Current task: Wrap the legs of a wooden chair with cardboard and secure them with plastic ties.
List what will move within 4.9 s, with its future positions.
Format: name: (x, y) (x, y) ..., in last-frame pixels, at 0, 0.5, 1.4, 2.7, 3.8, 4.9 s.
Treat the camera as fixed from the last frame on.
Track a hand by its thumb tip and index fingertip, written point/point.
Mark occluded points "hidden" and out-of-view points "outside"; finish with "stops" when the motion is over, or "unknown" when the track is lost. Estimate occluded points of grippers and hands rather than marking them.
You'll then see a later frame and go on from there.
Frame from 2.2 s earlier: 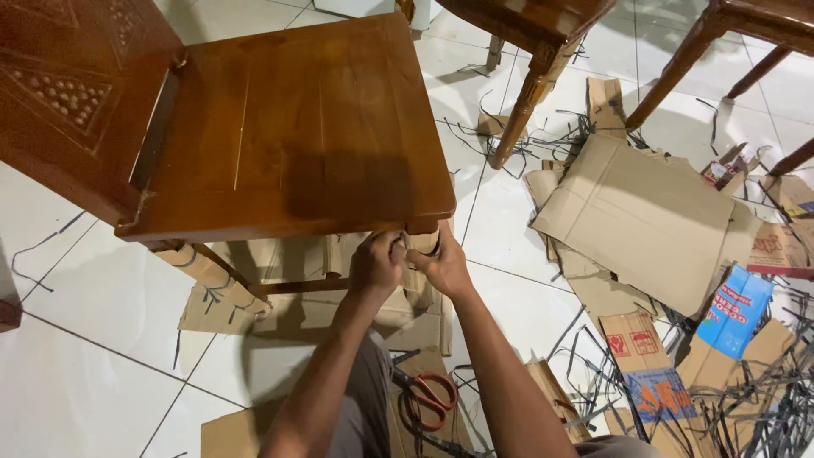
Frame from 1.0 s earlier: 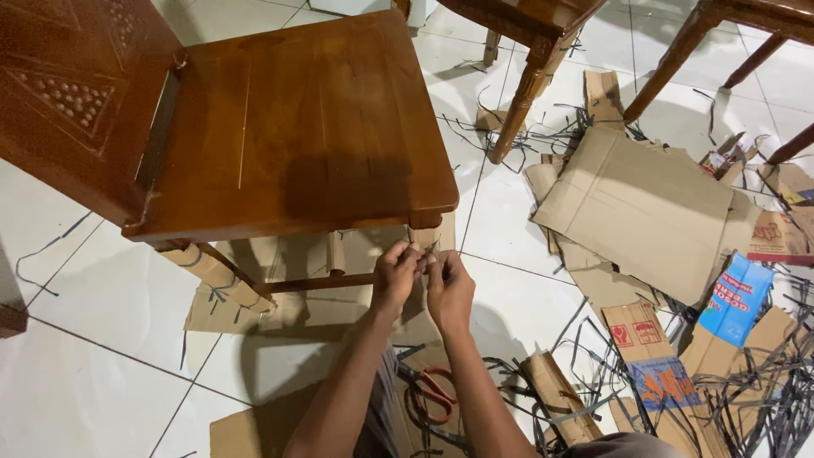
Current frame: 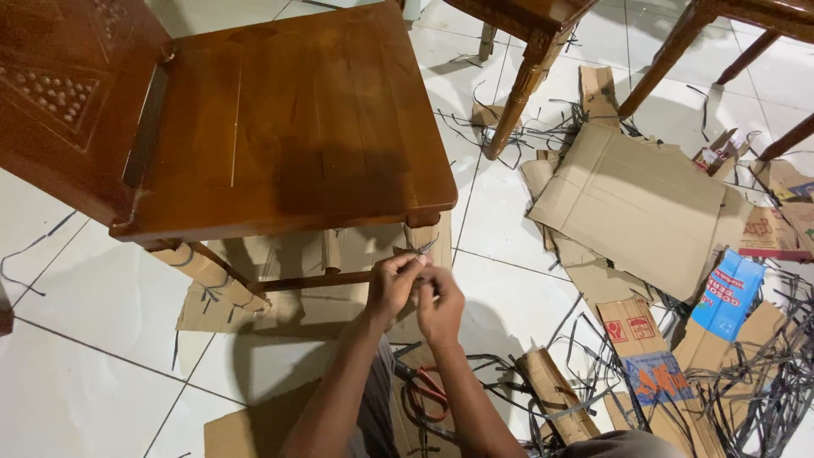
left hand: (425, 257)/(431, 263) (421, 263)/(428, 258) (413, 253)/(413, 266) (414, 243)/(415, 248) (409, 260)/(412, 266) (392, 235)/(396, 237)
right hand: (427, 276)/(417, 277) (415, 247)/(422, 256) (429, 269)/(427, 262) (421, 259)/(422, 268) (417, 256)/(415, 263) (430, 262)/(428, 264)

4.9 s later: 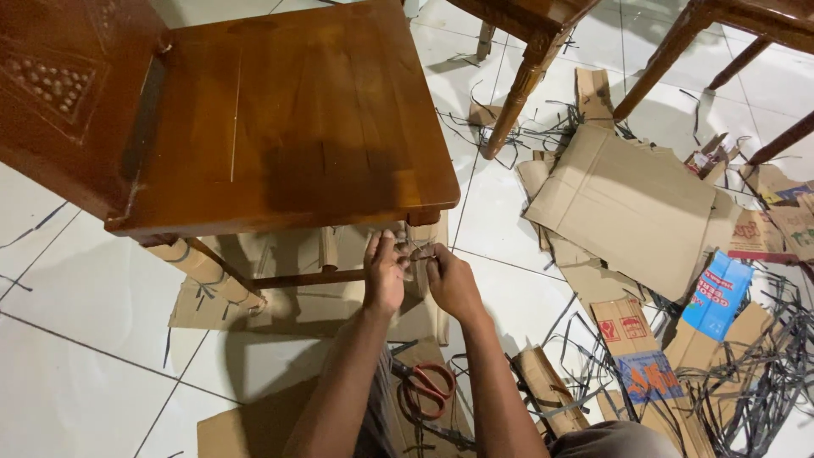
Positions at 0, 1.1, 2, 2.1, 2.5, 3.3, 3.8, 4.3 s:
left hand: (390, 232)/(394, 235) (393, 222)/(395, 228) (402, 250)/(403, 262) (403, 251)/(403, 262) (400, 243)/(403, 248) stops
right hand: (429, 261)/(426, 262) (424, 264)/(415, 264) (421, 260)/(413, 245) (421, 260)/(411, 241) (414, 250)/(412, 244) (420, 251)/(421, 251) (413, 252)/(409, 247) (412, 250)/(412, 245)

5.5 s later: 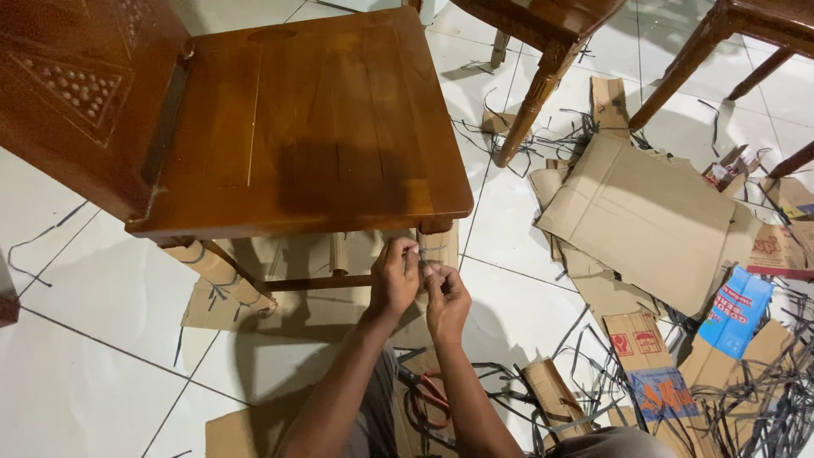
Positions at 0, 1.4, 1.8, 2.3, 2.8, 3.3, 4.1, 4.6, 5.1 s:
brown cardboard leg sleeve: (434, 252) (434, 252) (434, 252) (453, 253) (465, 219) (488, 201) (462, 221) (450, 230) (411, 258)
left hand: (413, 247)/(414, 246) (424, 254)/(422, 253) (408, 261)/(403, 254) (442, 285)/(424, 258) (444, 270)/(424, 250) (419, 326)/(426, 316) (403, 297)/(400, 285) (418, 286)/(422, 267) (418, 305)/(423, 299)
right hand: (430, 269)/(429, 270) (423, 285)/(421, 301) (438, 304)/(437, 311) (441, 300)/(448, 283) (423, 275)/(430, 249) (418, 269)/(440, 242) (427, 261)/(440, 252) (422, 275)/(433, 253) (538, 331)/(538, 321)

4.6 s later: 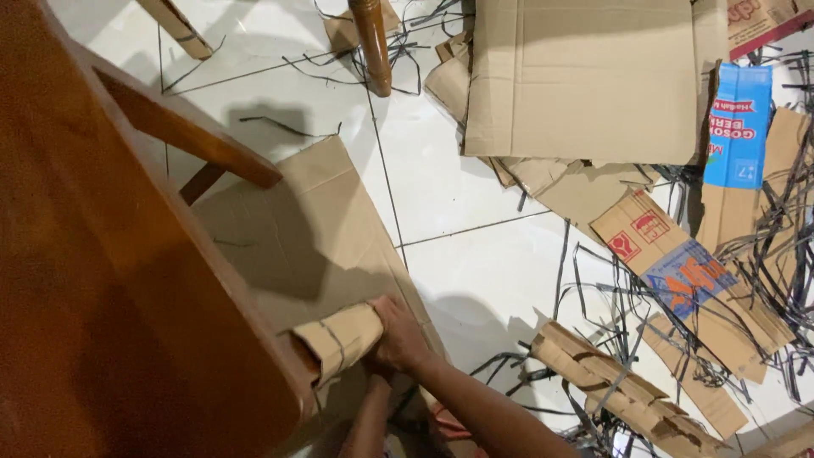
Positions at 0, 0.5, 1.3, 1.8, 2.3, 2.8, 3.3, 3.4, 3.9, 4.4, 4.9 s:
long black plastic tie: hidden hidden hidden hidden hidden (636, 367) (663, 337) (685, 315) (578, 320) (495, 365) (468, 320)
brown cardboard leg sleeve: (343, 338) (331, 334) (333, 355) (359, 367) stops
torn rolled cardboard piece: (623, 392) (623, 392) (623, 392) (623, 392) (671, 425) (756, 445) stops
left hand: (373, 318)/(365, 296) (388, 330)/(391, 314) (399, 342)/(368, 344) (524, 405)/(517, 385) (584, 447)/(575, 415) (591, 452)/(603, 445) outside/(616, 448) outside/(607, 444) (549, 390)/(543, 362) (475, 360)/(474, 354) (396, 376)/(393, 367)
right hand: (362, 343)/(359, 307) (531, 311)/(525, 296) (594, 325)/(599, 320) (666, 271)/(666, 279) (590, 380)/(587, 332) (675, 386)/(653, 373) (665, 300)/(658, 307) (696, 279)/(683, 284) (585, 322)/(574, 330) (517, 375)/(519, 380) (499, 325)/(505, 336)

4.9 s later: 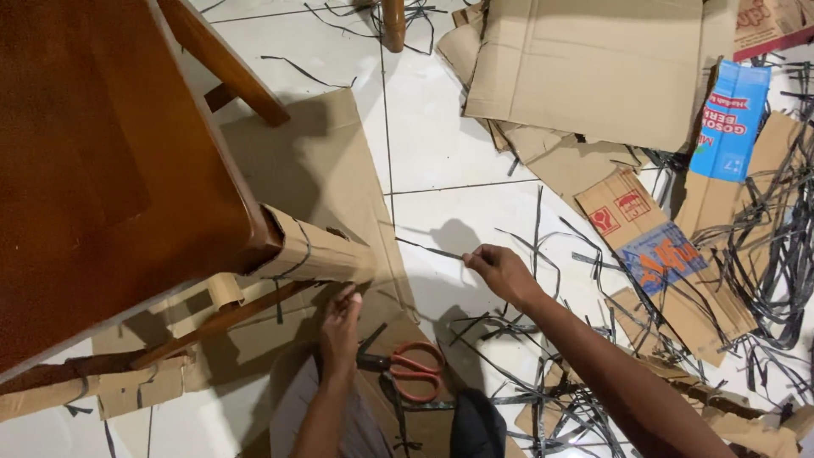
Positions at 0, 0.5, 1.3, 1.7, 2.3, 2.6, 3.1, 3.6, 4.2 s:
long black plastic tie: (435, 251) (401, 242) (401, 285) (411, 296) (421, 301) (420, 303) (421, 292) (421, 295) (422, 253)
left hand: (360, 297)/(360, 292) (368, 290)/(368, 292) (396, 277)/(400, 283) (406, 283)/(403, 284) (415, 298)/(412, 289) (418, 299)/(412, 292) (423, 298)/(417, 292) (417, 293)/(414, 292) (377, 288)/(369, 291)
right hand: (463, 257)/(468, 272) (426, 240)/(428, 259) (405, 287)/(408, 292) (413, 298)/(416, 303) (425, 304)/(424, 311) (419, 299)/(420, 297) (422, 289)/(424, 296) (421, 293)/(425, 298) (420, 264)/(425, 265)

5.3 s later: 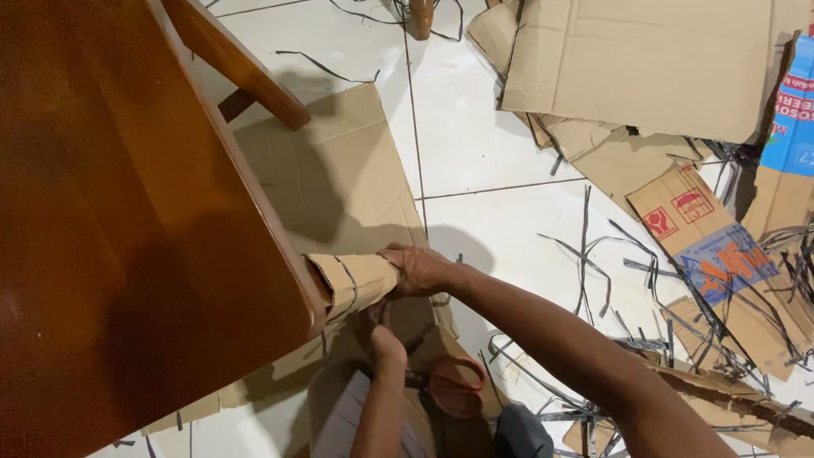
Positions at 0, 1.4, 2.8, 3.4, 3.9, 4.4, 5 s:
left hand: (358, 305)/(358, 299) (363, 317)/(362, 308) (394, 296)/(403, 299) (392, 314)/(400, 307) (395, 302)/(408, 300) (388, 304)/(402, 312) (390, 300)/(402, 304)
right hand: (377, 296)/(374, 269) (389, 298)/(388, 258) (420, 324)/(425, 322) (388, 300)/(397, 299) (397, 300)/(401, 289) (409, 312)/(405, 310) (412, 320)/(403, 316)

